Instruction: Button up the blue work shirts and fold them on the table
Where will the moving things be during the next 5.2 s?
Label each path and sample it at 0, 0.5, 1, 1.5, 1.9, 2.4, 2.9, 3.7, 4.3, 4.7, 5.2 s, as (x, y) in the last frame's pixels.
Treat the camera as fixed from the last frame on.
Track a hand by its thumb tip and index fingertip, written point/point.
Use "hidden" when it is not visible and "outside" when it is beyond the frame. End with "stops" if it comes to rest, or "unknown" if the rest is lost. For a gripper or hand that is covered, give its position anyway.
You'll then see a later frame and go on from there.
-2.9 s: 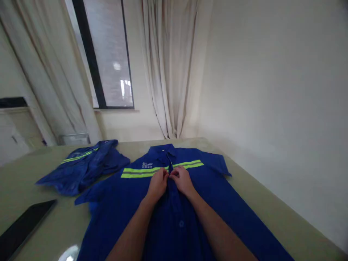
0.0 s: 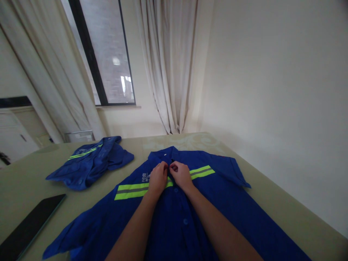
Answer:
blue work shirt with full-width reflective stripe: (175, 214) (175, 214) (175, 215) (174, 215) (175, 213) (178, 218) (185, 216) (185, 217) (176, 210) (177, 207) (179, 208)
left hand: (165, 168)/(168, 168) (167, 167)/(168, 168) (166, 167)/(168, 168) (168, 170)/(170, 166) (161, 172)/(166, 170) (115, 219)/(124, 213) (149, 216)/(152, 219) (138, 251)/(151, 222) (163, 186)/(158, 172) unknown
right hand: (170, 169)/(168, 167) (171, 168)/(170, 169) (171, 167)/(169, 167) (171, 167)/(171, 168) (172, 170)/(167, 162) (166, 170)/(164, 163) (166, 170)/(165, 163) (166, 170)/(165, 163) (169, 163)/(169, 157) (177, 155)/(182, 143) (169, 175)/(171, 167)

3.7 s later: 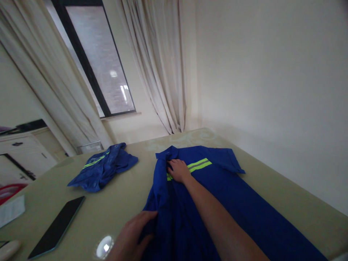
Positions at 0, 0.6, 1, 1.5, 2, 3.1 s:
blue work shirt with full-width reflective stripe: (188, 207) (180, 202) (181, 199) (182, 199) (188, 196) (180, 193)
left hand: (148, 236)/(157, 212) (165, 181)/(160, 170) unknown
right hand: (168, 167)/(166, 162) (170, 161)/(170, 156) (176, 153)/(179, 141) (170, 171)/(172, 164) (178, 169)/(174, 163) (177, 175)/(179, 166)

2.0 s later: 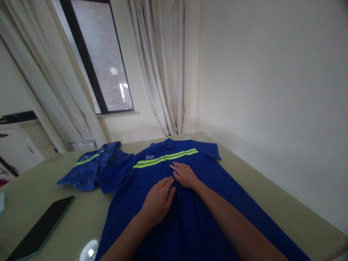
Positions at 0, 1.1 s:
blue work shirt with full-width reflective stripe: (182, 199) (175, 196)
left hand: (173, 190)/(175, 181) (117, 184)/(114, 184)

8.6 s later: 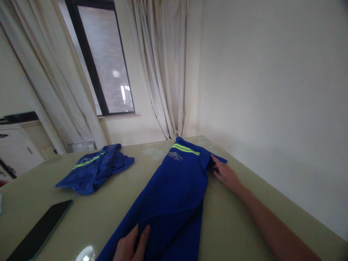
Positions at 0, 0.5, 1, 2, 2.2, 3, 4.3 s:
blue work shirt with full-width reflective stripe: (174, 199) (178, 202) (177, 201) (182, 210) (181, 209) (169, 204) (171, 203)
right hand: (215, 170)/(210, 156) (225, 169)/(220, 160) (221, 178)/(216, 170) (209, 170)/(203, 163) (214, 160)/(204, 161) (195, 156)/(192, 152) (199, 159)/(193, 146)

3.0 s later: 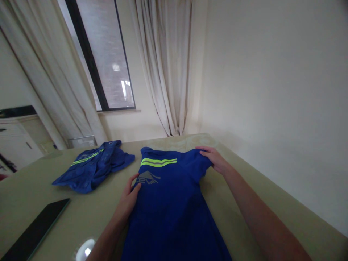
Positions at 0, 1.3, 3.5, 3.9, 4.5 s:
blue work shirt with full-width reflective stripe: (171, 204) (173, 204) (173, 188) (174, 193) (165, 182)
left hand: (142, 181)/(139, 174) (141, 188)/(142, 175) (144, 155)/(135, 153) unknown

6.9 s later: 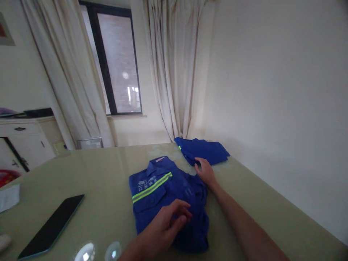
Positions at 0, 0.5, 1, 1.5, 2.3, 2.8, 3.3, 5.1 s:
blue work shirt with reflective pocket stripe: (169, 199) (177, 218) (186, 227) (186, 236) (184, 249) (192, 252) (222, 250) (173, 202)
left hand: (181, 209)/(186, 205) (153, 195)/(151, 188) (149, 192)/(149, 183) (152, 193)/(152, 188) (158, 215)/(162, 198) (175, 232)/(177, 216) (119, 239)/(112, 237) outside/(149, 224)
right hand: (196, 164)/(194, 158) (187, 190)/(187, 195) (204, 176)/(199, 169) (196, 180)/(189, 175) (180, 219)/(171, 197) (185, 221)/(179, 216) (247, 187)/(258, 193) unknown

